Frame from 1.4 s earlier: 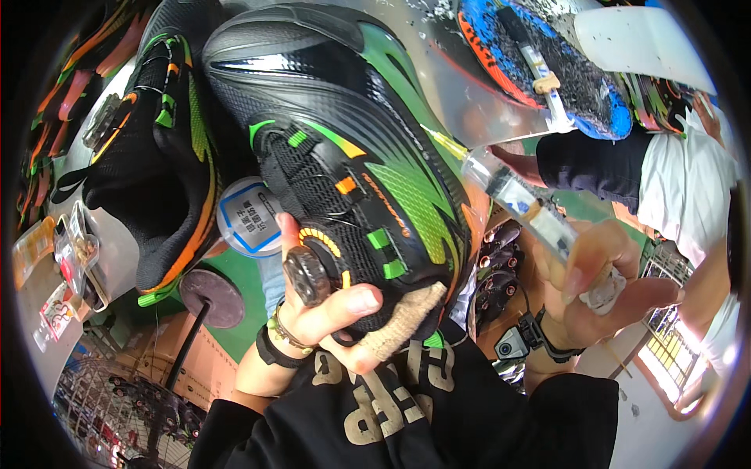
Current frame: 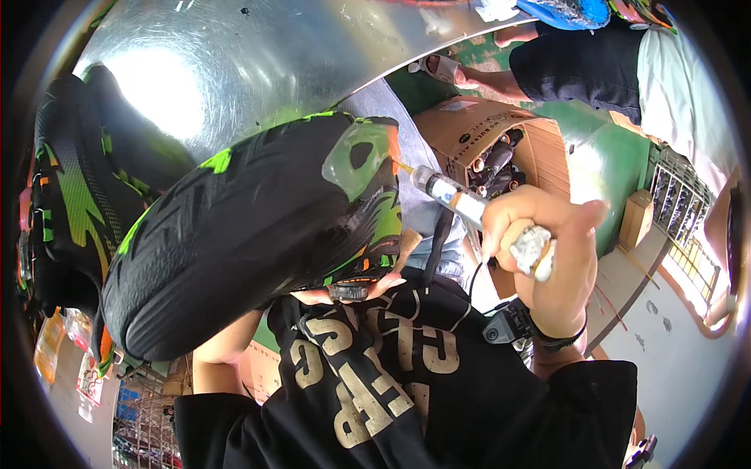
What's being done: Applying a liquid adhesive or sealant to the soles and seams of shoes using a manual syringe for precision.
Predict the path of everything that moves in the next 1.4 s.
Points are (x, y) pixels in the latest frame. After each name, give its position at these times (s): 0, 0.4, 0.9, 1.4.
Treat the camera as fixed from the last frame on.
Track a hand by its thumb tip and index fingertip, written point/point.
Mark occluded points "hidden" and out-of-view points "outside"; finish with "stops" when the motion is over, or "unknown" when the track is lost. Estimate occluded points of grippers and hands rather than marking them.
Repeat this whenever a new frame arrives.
black and green sneaker: (258, 229) (254, 228) (273, 190) (291, 218)
clear syringe with yellow tip: (472, 208) (477, 223) (515, 230) (524, 246)
left hand: (330, 302)/(377, 235) (291, 258)/(381, 226) (324, 302)/(406, 267) (356, 354)/(358, 239)
right hand: (587, 193)/(482, 243) (624, 246)/(487, 274) (671, 245)/(557, 280) (674, 279)/(568, 289)

